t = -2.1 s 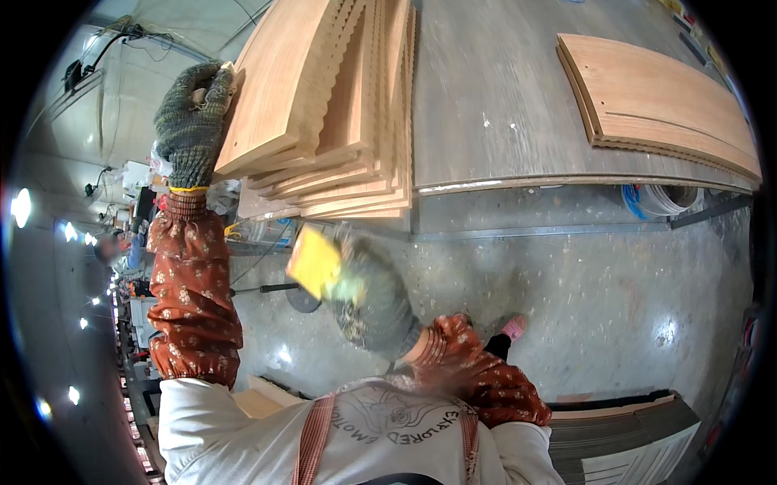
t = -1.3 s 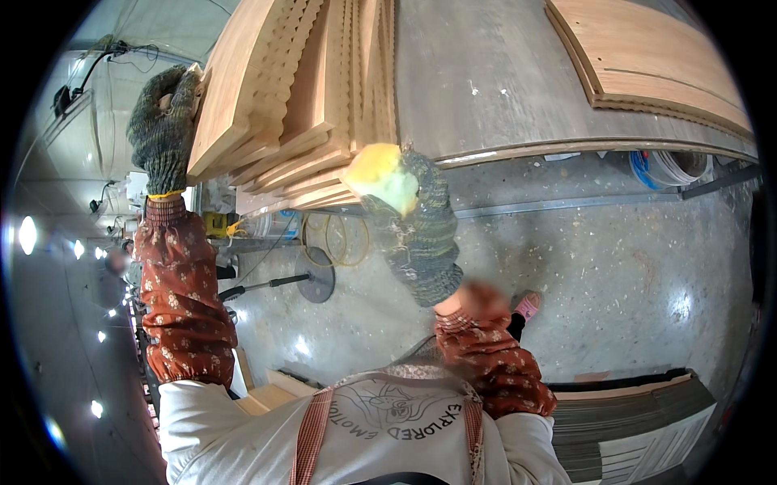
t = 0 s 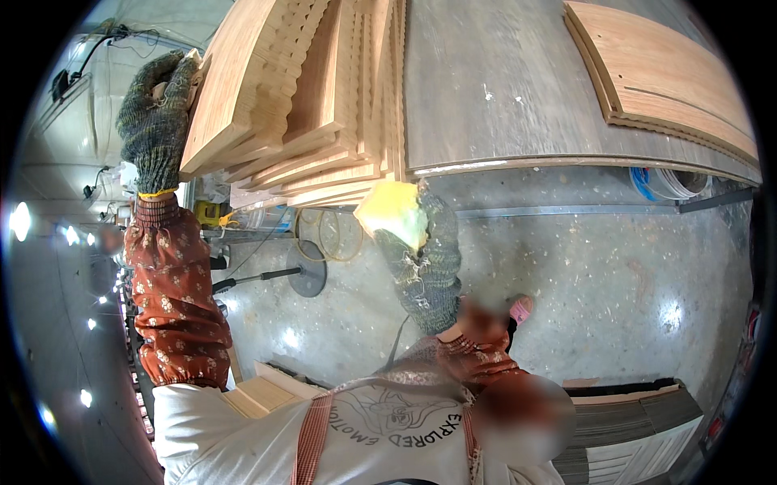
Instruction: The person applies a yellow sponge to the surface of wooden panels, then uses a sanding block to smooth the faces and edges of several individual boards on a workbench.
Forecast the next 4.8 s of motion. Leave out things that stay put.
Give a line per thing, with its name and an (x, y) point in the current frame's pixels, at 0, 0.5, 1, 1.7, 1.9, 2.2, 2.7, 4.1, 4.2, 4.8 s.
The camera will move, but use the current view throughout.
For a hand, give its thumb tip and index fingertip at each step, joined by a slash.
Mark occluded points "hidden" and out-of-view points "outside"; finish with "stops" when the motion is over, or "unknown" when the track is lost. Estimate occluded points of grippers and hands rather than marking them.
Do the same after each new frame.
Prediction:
yellow sanding sponge: (391, 210) (395, 247) (466, 243) (417, 251) (392, 258) (396, 247) (427, 229) (435, 243) (432, 241) (419, 209)
crumpled beige rag: (194, 65) (234, 173) (276, 251) (270, 203) (277, 220) (274, 211) (254, 219) (253, 217) (255, 216) (244, 223)
left hand: (185, 67)/(178, 57) (191, 77)/(182, 69) (300, 221)/(292, 207) (287, 210)/(283, 186) (271, 208)/(270, 193) (273, 197)/(270, 177) (254, 197)/(239, 173) (252, 206)/(256, 193) (254, 204)/(257, 191) (239, 206)/(251, 190)
right hand: (384, 236)/(419, 193) (383, 272)/(416, 220) (416, 262)/(426, 208) (413, 280)/(455, 209) (387, 282)/(426, 214) (392, 268)/(428, 203) (423, 246)/(449, 207) (428, 264)/(457, 222) (423, 262)/(451, 220) (407, 233)/(441, 178)

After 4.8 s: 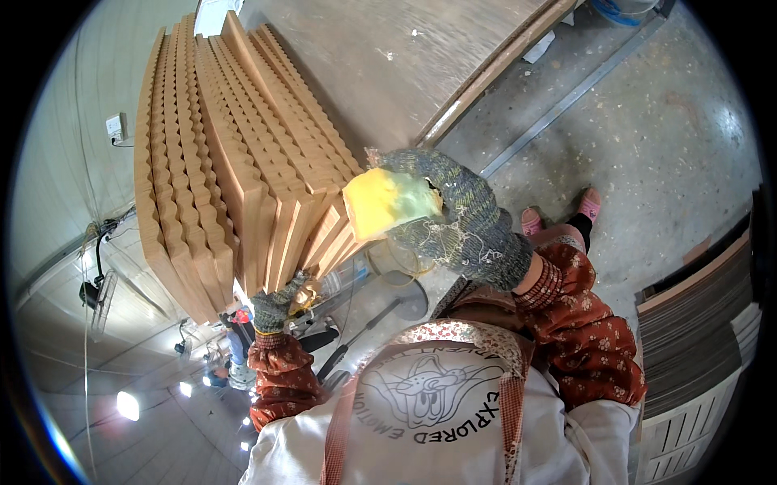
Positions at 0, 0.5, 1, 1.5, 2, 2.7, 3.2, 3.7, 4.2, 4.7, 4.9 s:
yellow sanding sponge: (386, 202) (379, 194) (384, 191) (348, 215) (343, 180) (461, 197) (338, 291) (322, 279) (318, 284) (296, 284) (289, 264)
crumpled beige rag: (302, 295) (305, 298) (304, 296) (305, 296) (326, 285) (402, 286) (409, 286) (407, 288) (416, 287) stops
left hand: (291, 284)/(291, 266) (297, 296)/(299, 276) (297, 292)/(300, 275) (300, 296)/(301, 276) (328, 280)/(310, 250) (407, 280)/(388, 269) (407, 281)/(397, 267) (407, 284)/(399, 276) (417, 283)/(410, 274) stops
right hand: (392, 230)/(386, 162) (385, 218)/(381, 152) (390, 225)/(384, 149) (357, 255)/(341, 175) (366, 216)/(330, 120) (466, 241)/(449, 144) (367, 312)/(307, 273) (338, 292)/(302, 281) (321, 296)/(300, 279) (297, 320)/(287, 294) (295, 308)/(286, 279)

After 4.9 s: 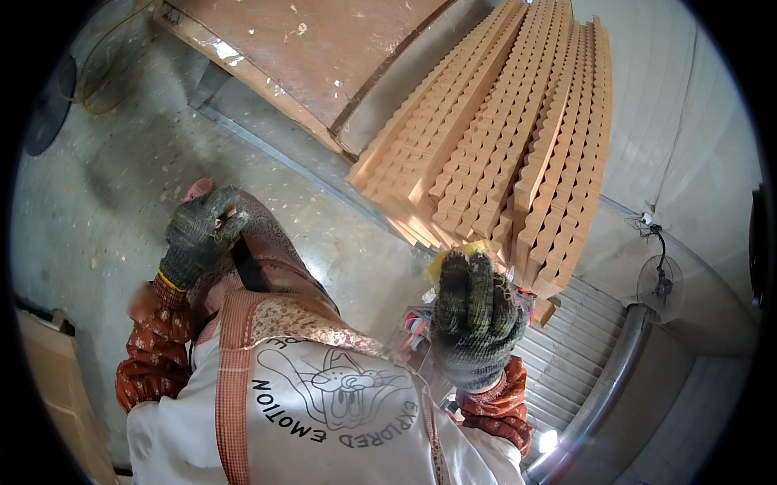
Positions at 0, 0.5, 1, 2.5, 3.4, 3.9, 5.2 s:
yellow sanding sponge: (452, 257) (450, 277) (477, 307) (490, 243) (497, 122) (478, 110) (338, 227)
left hand: (240, 219)/(235, 195) (239, 218)/(235, 194) (233, 218)/(229, 197) (232, 220)/(228, 201) (221, 213)/(217, 191) (213, 212)/(206, 191) (212, 252)/(212, 227)
right hand: (454, 303)/(451, 267) (456, 313)/(449, 275) (467, 343)/(472, 311) (477, 289)/(486, 241) (518, 136)/(485, 85) (500, 121)/(458, 74) (330, 243)/(362, 218)

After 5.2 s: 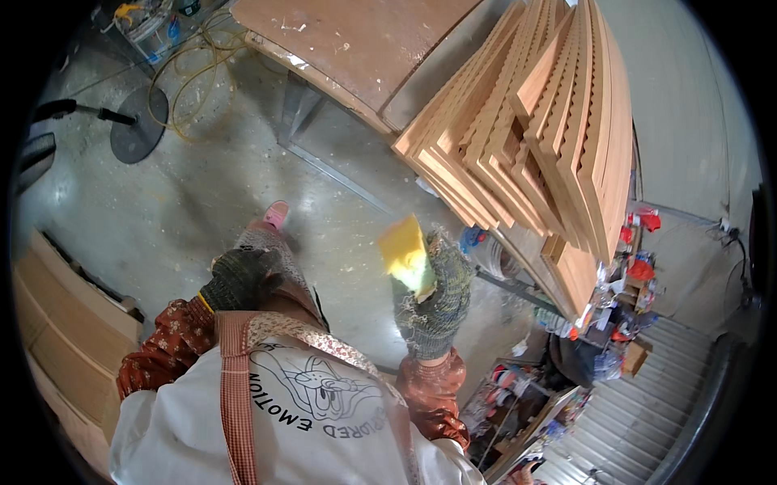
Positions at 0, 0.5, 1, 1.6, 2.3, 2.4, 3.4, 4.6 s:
yellow sanding sponge: (406, 252) (373, 228) (385, 198) (399, 234) (507, 283) (504, 278) (484, 266) (393, 117)
tall stack of scalloped wooden panels: (534, 127) (534, 127) (534, 127) (534, 127) (549, 151) (551, 149) (554, 119) (535, 53)
left hand: (278, 277)/(279, 252) (266, 206)/(272, 186) (261, 172)/(270, 151) (296, 187)/(297, 171) (422, 178)/(437, 133) (426, 178)/(439, 135) (424, 194)/(436, 172) (293, 210)/(310, 193)
right hand: (399, 272)/(432, 241) (372, 263)/(389, 217) (371, 240)/(399, 186) (390, 255)/(444, 232) (494, 279)/(512, 269) (500, 279)/(512, 267) (483, 275)/(518, 250) (397, 165)/(401, 122)

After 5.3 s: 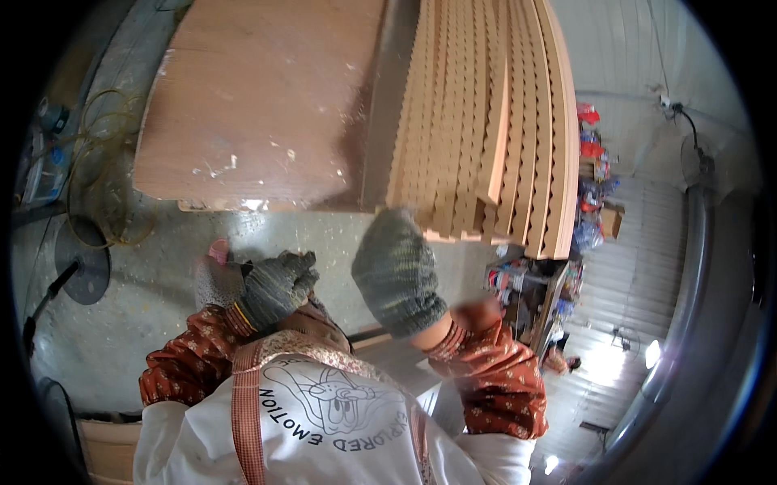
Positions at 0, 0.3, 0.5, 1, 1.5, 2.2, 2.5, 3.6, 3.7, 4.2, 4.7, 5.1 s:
yellow sanding sponge: (382, 234) (386, 240) (407, 290) (416, 343) (378, 294) (375, 208) (393, 278) (442, 258) (449, 276) (448, 258) (456, 319) (466, 365)
crumpled beige rag: hidden hidden (382, 231) (369, 240) (362, 214) (336, 193) (366, 185) (329, 193) (331, 188) (360, 199) (365, 246) (437, 314)
left hand: (310, 297)/(316, 280) (331, 286)/(338, 265) (387, 249)/(389, 213) (390, 276)/(395, 271) (350, 186)/(354, 171) (326, 173)/(339, 147) (360, 153)/(362, 131) (314, 169)/(335, 148) (320, 164)/(340, 144) (350, 170)/(366, 158) (359, 233)/(358, 236) (436, 311)/(444, 305)
right hand: (399, 254)/(400, 226) (405, 260)/(409, 226) (410, 305)/(428, 273) (406, 350)/(440, 334) (372, 331)/(385, 303) (358, 255)/(381, 219) (373, 307)/(394, 293) (426, 299)/(452, 275) (429, 307)/(458, 286) (421, 298)/(462, 277) (431, 337)/(475, 328) (453, 366)/(480, 368)

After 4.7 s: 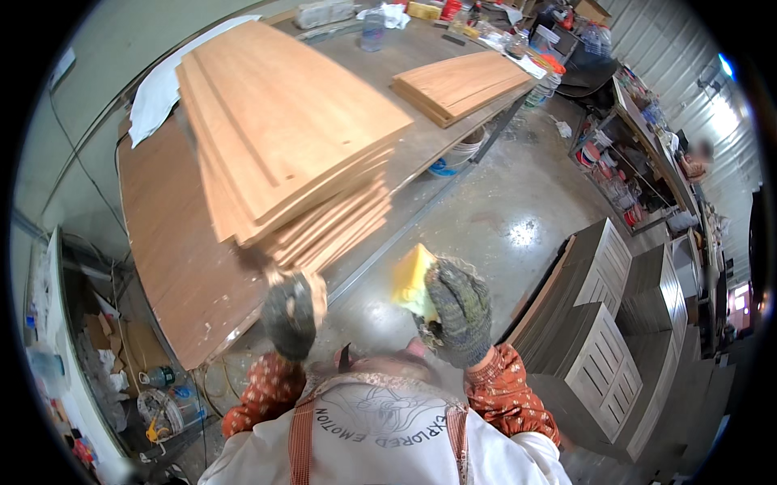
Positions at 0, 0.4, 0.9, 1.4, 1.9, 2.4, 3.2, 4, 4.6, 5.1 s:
yellow sanding sponge: (414, 280) (550, 286) (557, 260) (542, 220) (479, 135) (473, 103) (453, 158) (443, 147) (452, 148) (456, 144)
crumpled beige rag: (313, 295) (441, 279) (387, 123) (366, 122) (366, 127) (344, 133) (345, 112) (360, 104) (341, 104) (351, 107)
short stack of wooden panels: (461, 85) (461, 85) (461, 85) (470, 91) (459, 93) (444, 99) (443, 98) (464, 99) stops
left hand: (297, 293)/(300, 294) (438, 277)/(438, 266) (394, 87)/(378, 91) (382, 94)/(377, 93) (371, 101)/(378, 92) (347, 98)/(356, 85) (362, 74)/(352, 80) (373, 67)/(366, 78) (348, 74)/(348, 72) (358, 76)/(354, 76)
right hand: (423, 312)/(431, 273) (540, 299)/(568, 276) (551, 271)/(572, 255) (537, 224)/(550, 216) (482, 147)/(485, 133) (478, 110)/(472, 101) (448, 162)/(460, 160) (433, 150)/(451, 152) (442, 151)/(464, 149) (446, 151)/(469, 147)

